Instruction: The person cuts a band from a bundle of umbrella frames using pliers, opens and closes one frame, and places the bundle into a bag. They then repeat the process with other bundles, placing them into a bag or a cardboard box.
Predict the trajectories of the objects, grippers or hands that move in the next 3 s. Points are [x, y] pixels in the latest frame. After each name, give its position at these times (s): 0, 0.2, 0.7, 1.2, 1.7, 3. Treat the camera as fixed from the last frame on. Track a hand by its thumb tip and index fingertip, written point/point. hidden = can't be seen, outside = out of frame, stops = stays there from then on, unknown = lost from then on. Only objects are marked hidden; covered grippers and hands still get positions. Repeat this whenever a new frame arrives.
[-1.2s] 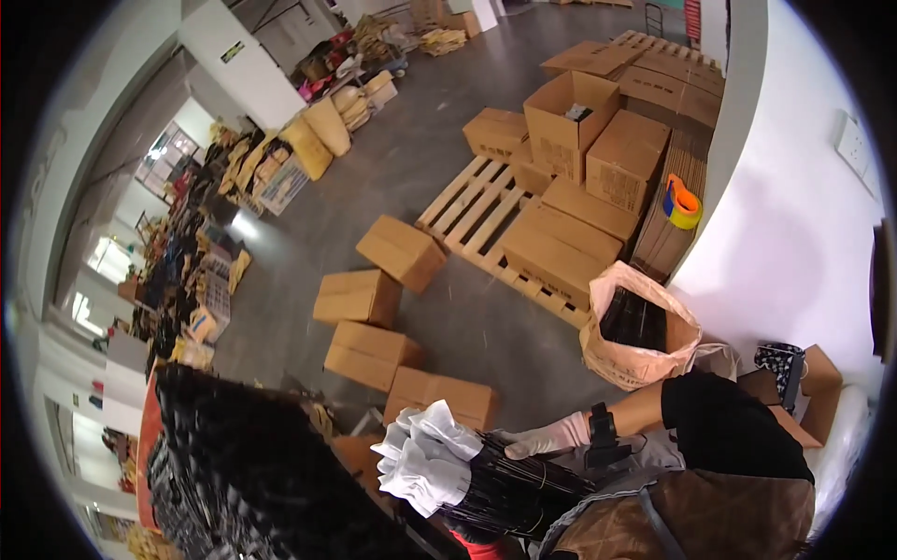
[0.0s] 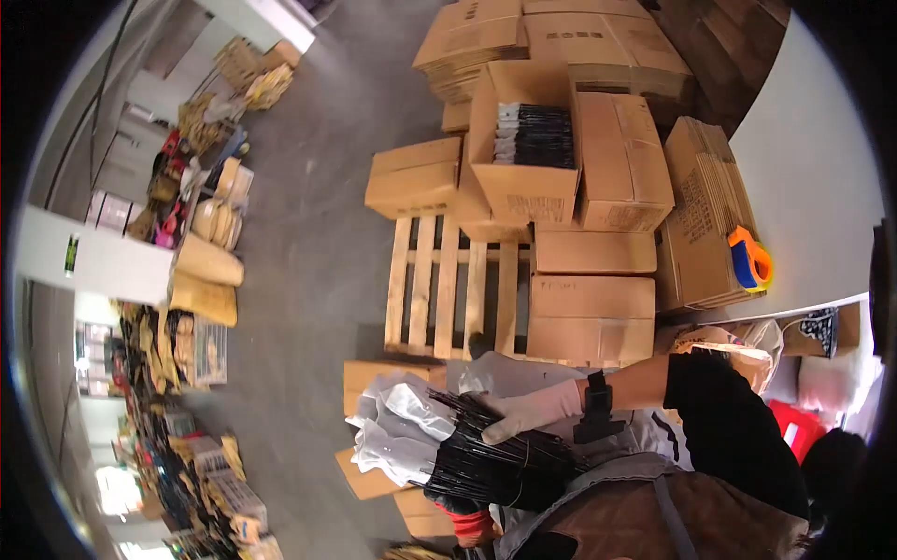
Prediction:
bundle of black umbrella frames with white sleeves: [469, 451] [412, 364] [367, 223] [467, 133] [518, 136] [535, 147]
left hand: [451, 458]/[441, 440] [393, 385]/[391, 369] [332, 228]/[360, 223] [441, 115]/[459, 127] [526, 115]/[532, 130] [540, 120]/[546, 103]
right hand: [484, 441]/[457, 405] [415, 353]/[414, 316] [373, 212]/[405, 204] [482, 126]/[499, 140] [527, 146]/[519, 153] [538, 163]/[533, 186]

